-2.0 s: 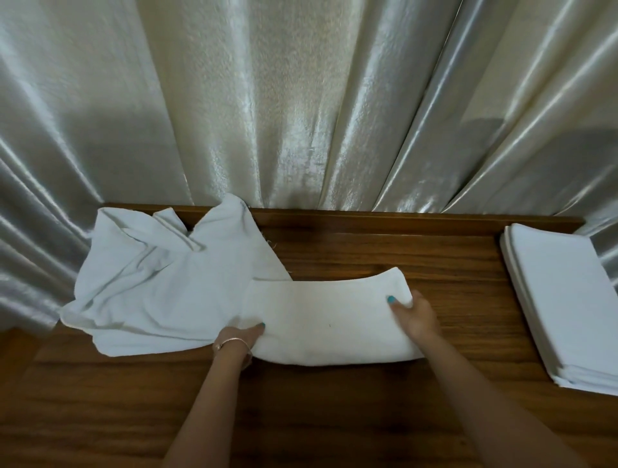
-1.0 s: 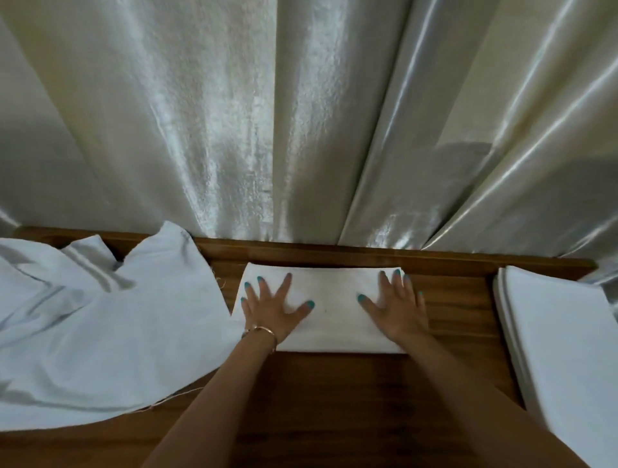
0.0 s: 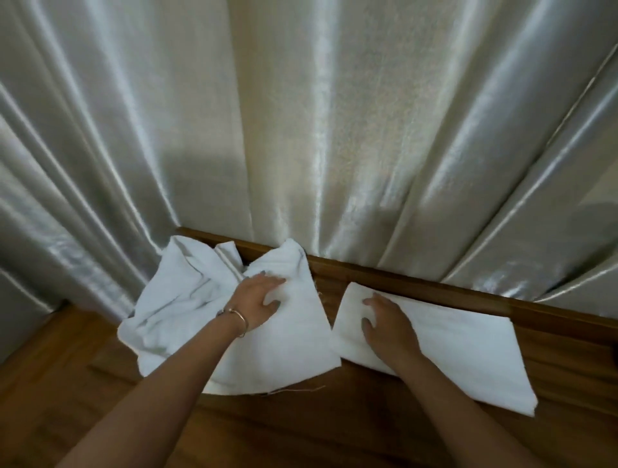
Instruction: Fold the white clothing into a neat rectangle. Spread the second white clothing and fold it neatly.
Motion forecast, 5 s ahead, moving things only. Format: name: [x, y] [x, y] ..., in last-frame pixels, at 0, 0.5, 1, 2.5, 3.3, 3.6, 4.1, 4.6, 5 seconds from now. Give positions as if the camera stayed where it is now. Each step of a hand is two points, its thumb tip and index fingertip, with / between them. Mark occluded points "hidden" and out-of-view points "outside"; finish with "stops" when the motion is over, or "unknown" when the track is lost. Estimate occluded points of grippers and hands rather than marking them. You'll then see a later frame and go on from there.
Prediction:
white towel with frayed edge: [232, 323] [228, 325] [208, 318] [340, 344] [400, 377] outside outside [361, 448] [392, 441]
left hand: [280, 299]/[283, 274] [176, 250]/[164, 250] [169, 215]/[189, 221] [420, 226]/[443, 226] [216, 279]/[239, 276] [165, 291]/[123, 315] [140, 283]/[71, 307] [256, 282]/[242, 293] [320, 300]/[318, 298]
right hand: [364, 315]/[363, 296] [205, 278]/[219, 254] [172, 258]/[185, 252] [402, 281]/[419, 255] unknown

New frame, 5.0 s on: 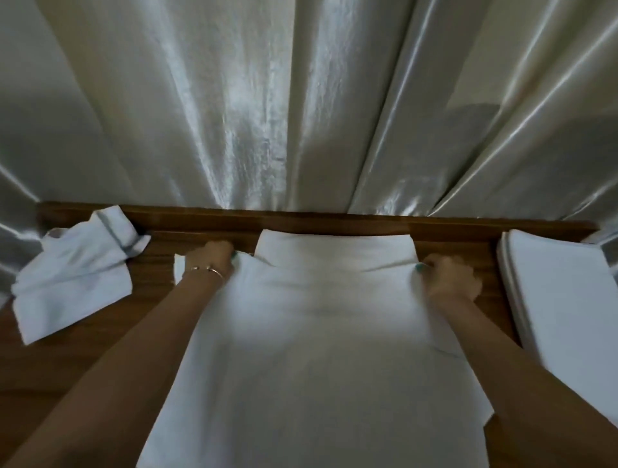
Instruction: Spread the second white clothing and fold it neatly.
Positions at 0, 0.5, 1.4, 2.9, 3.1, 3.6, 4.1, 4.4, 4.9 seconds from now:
white towel with frayed edge: [323, 367] [317, 363] [252, 391] [223, 396] [216, 397] [219, 399] [218, 399] [223, 399] [229, 398]
left hand: [230, 254]/[230, 253] [213, 270]/[191, 269] [224, 288]/[229, 284] [222, 299]/[231, 286] [197, 304]/[226, 276] [204, 304]/[226, 279] [202, 299]/[229, 287] [212, 298]/[231, 288] [205, 291]/[225, 289]
right hand: [423, 263]/[422, 263] [431, 283]/[442, 288] [283, 297]/[266, 283] [220, 299]/[212, 295] [217, 295]/[211, 292] [212, 294]/[210, 291] [209, 298]/[204, 295] [202, 296]/[203, 295] [220, 295]/[222, 294]

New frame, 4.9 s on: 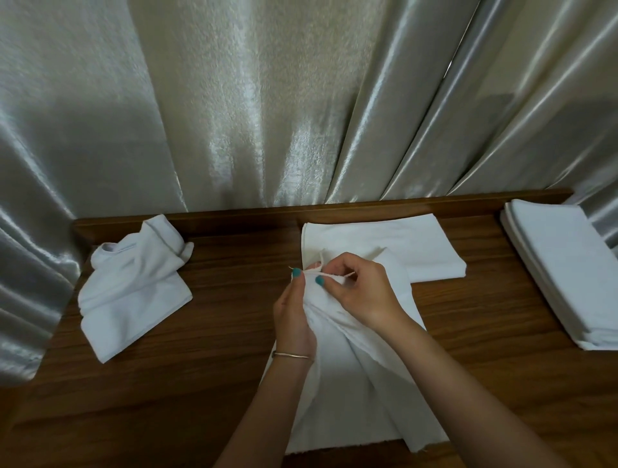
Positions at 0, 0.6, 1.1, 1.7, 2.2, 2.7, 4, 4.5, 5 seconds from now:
white towel with frayed edge: [350, 362] [357, 346] [377, 297] [461, 293] [532, 382] [429, 258] outside [415, 435] [372, 368]
left hand: [302, 274]/[314, 271] [293, 220]/[318, 228] [236, 125]/[286, 133] [236, 109]/[258, 160] [242, 132]/[264, 173] [256, 129]/[273, 160] outside [284, 399]/[294, 404] [272, 329]/[277, 350]
right hand: [316, 275]/[322, 273] [356, 270]/[378, 271] [463, 265]/[460, 241] [617, 187]/[604, 173] outside [584, 151]/[580, 160] [543, 446]/[552, 449] [490, 379]/[487, 371] [434, 307]/[426, 301]

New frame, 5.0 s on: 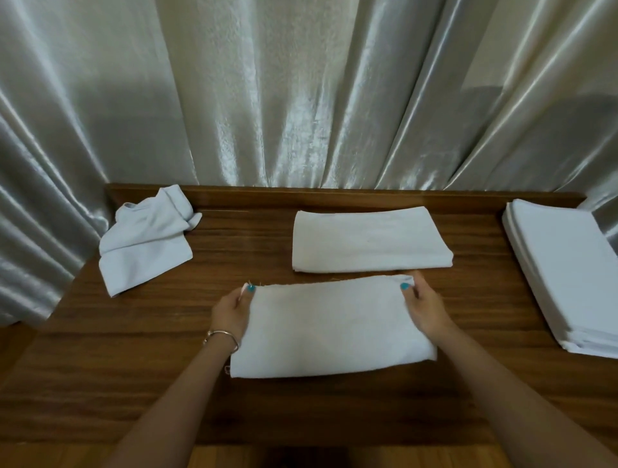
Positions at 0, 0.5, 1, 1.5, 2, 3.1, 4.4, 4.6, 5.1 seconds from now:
white towel with frayed edge: [331, 326] [327, 319] [333, 321] [333, 327] [333, 327] [332, 334] [367, 239] [366, 240] [353, 240]
left hand: [250, 285]/[254, 305] [259, 283]/[251, 285] [249, 310]/[233, 317] [316, 317]/[310, 295] [300, 331]/[268, 300] [278, 317]/[251, 330] [306, 227]/[296, 229] [305, 227]/[297, 230] [359, 234]/[335, 212]
right hand: [405, 285]/[399, 280] [394, 282]/[404, 288] [403, 328]/[418, 311] [353, 317]/[357, 291] [398, 312]/[410, 288] [388, 312]/[414, 322] [431, 220]/[435, 225] [428, 220]/[434, 226] [396, 236]/[405, 215]

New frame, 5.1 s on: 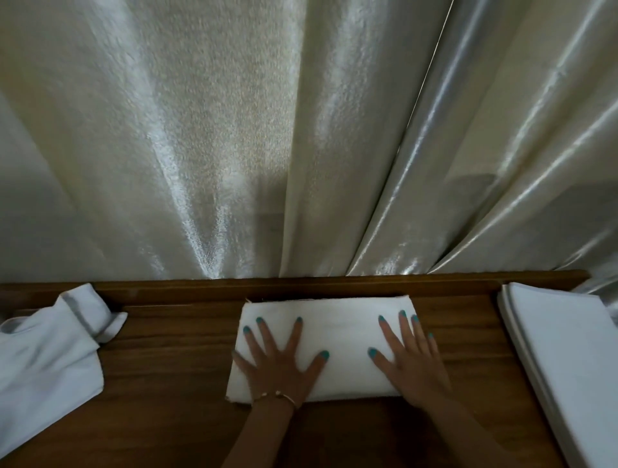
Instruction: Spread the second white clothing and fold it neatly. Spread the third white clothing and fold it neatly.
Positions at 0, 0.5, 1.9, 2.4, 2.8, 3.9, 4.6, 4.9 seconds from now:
white towel: [50, 359] [50, 359] [54, 413] [47, 398] [102, 407] [138, 448] outside [183, 426]
left hand: [325, 352]/[296, 314] [310, 345]/[280, 309] outside/[22, 341] outside outside [32, 431]/[41, 450] [118, 447]/[149, 390] [79, 372]/[115, 361]
right hand: [373, 351]/[384, 313] [354, 339]/[365, 305] [17, 385]/outside outside outside [86, 404]/[136, 371] [150, 408]/[153, 413] [238, 349]/[231, 358]

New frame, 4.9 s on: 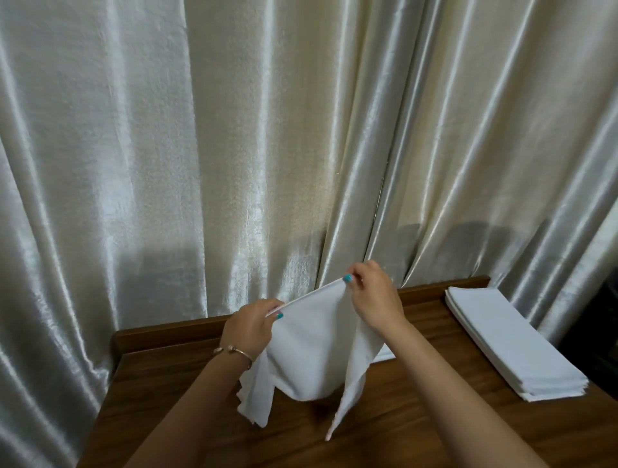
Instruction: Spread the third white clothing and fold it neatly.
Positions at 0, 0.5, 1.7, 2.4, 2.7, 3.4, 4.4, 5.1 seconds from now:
white towel: [309, 347] [322, 323] [312, 328] [352, 380] [347, 438] outside outside outside
left hand: [276, 311]/[286, 307] [255, 308]/[271, 298] [191, 288]/[185, 297] outside/[210, 434] outside outside [320, 453]/[303, 433] [361, 464]/[356, 443]
right hand: [352, 273]/[348, 280] [406, 251]/[398, 252] [417, 283]/[406, 271] [496, 395]/[480, 373] outside/[510, 448] outside [404, 433]/[416, 420] [363, 465]/[359, 441]

